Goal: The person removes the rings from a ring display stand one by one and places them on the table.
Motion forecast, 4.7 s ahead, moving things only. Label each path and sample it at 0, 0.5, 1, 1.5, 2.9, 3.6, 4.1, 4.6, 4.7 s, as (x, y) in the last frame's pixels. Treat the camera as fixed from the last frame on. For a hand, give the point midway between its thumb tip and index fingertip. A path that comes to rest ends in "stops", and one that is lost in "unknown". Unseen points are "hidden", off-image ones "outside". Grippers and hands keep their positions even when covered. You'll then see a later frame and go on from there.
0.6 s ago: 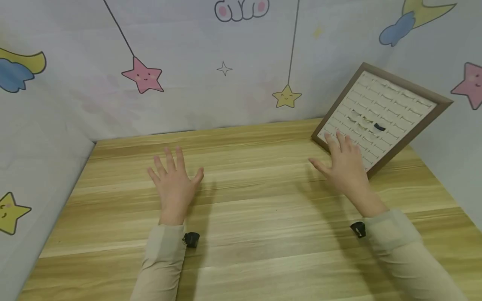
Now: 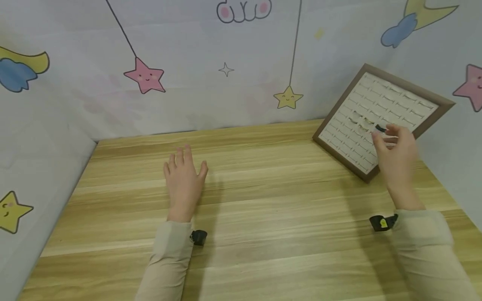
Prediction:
wood-framed ring display stand: (380, 120) (380, 120) (380, 121) (378, 122) (331, 127) (300, 136) (284, 143) stops
light silver ring: (358, 114) (358, 114) (358, 114) (358, 114) (358, 114) (358, 114) (264, 143) stops
left hand: (193, 154) (209, 156) (225, 159) (240, 162) (264, 154) (262, 148) stops
right hand: (373, 129) (401, 135) (405, 131) (401, 130) (357, 131) (325, 134) (311, 136) stops

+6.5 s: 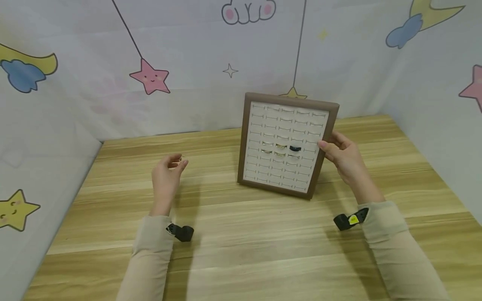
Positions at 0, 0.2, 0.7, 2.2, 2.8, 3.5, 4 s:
light silver ring: (185, 158) (173, 164) (166, 180) hidden (165, 180) stops
left hand: (182, 158) (170, 163) (162, 174) (184, 156) (238, 153) (265, 155) (265, 155)

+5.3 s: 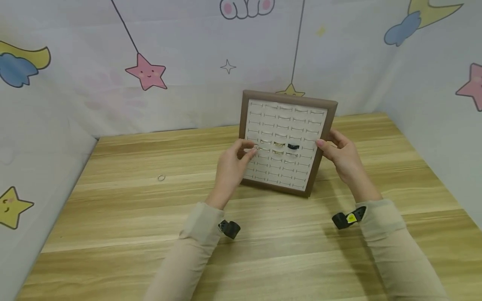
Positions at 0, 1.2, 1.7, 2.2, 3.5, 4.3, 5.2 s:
thin dark metal ring: (256, 147) (192, 161) (180, 172) (177, 176) stops
left hand: (251, 148) (190, 161) (176, 170) (175, 173) (225, 143) (275, 147) (277, 152)

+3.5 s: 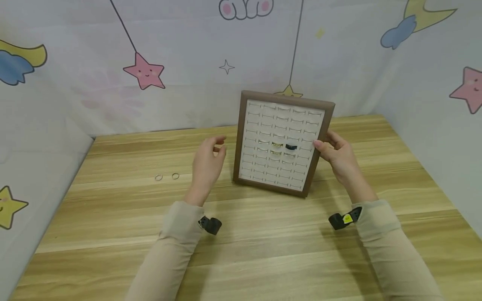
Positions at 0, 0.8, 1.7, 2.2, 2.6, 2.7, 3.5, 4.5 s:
yellow gold ring: (277, 145) (279, 145) (279, 147) (276, 148) (258, 144) (255, 144) (200, 156) (186, 178)
left hand: (223, 143) (273, 147) (275, 153) (272, 151) (257, 143) (253, 144) (199, 156) (183, 176)

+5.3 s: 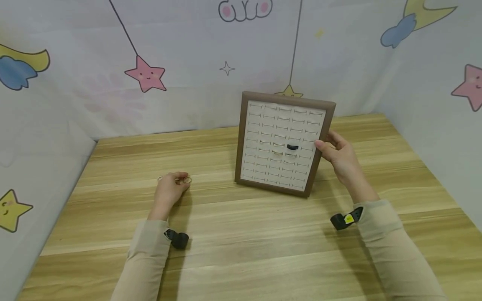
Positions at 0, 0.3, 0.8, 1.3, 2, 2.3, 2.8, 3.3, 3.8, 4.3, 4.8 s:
pale gold ring: (277, 153) (277, 153) (277, 153) (277, 153) (277, 153) (278, 153) (279, 154) (278, 156) (254, 151) (212, 155) (188, 166)
left hand: (185, 179) (186, 173) (208, 155) (243, 150) (271, 154) (275, 154) (275, 157) (274, 159) (249, 153) (210, 154) (185, 165)

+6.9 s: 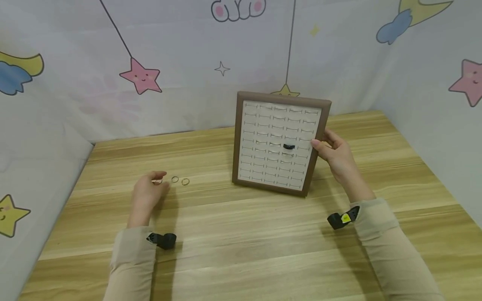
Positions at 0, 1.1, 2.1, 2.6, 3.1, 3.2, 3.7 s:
left hand: (165, 177) (244, 144) (283, 149) (285, 150) (285, 150) (285, 151) (283, 156)

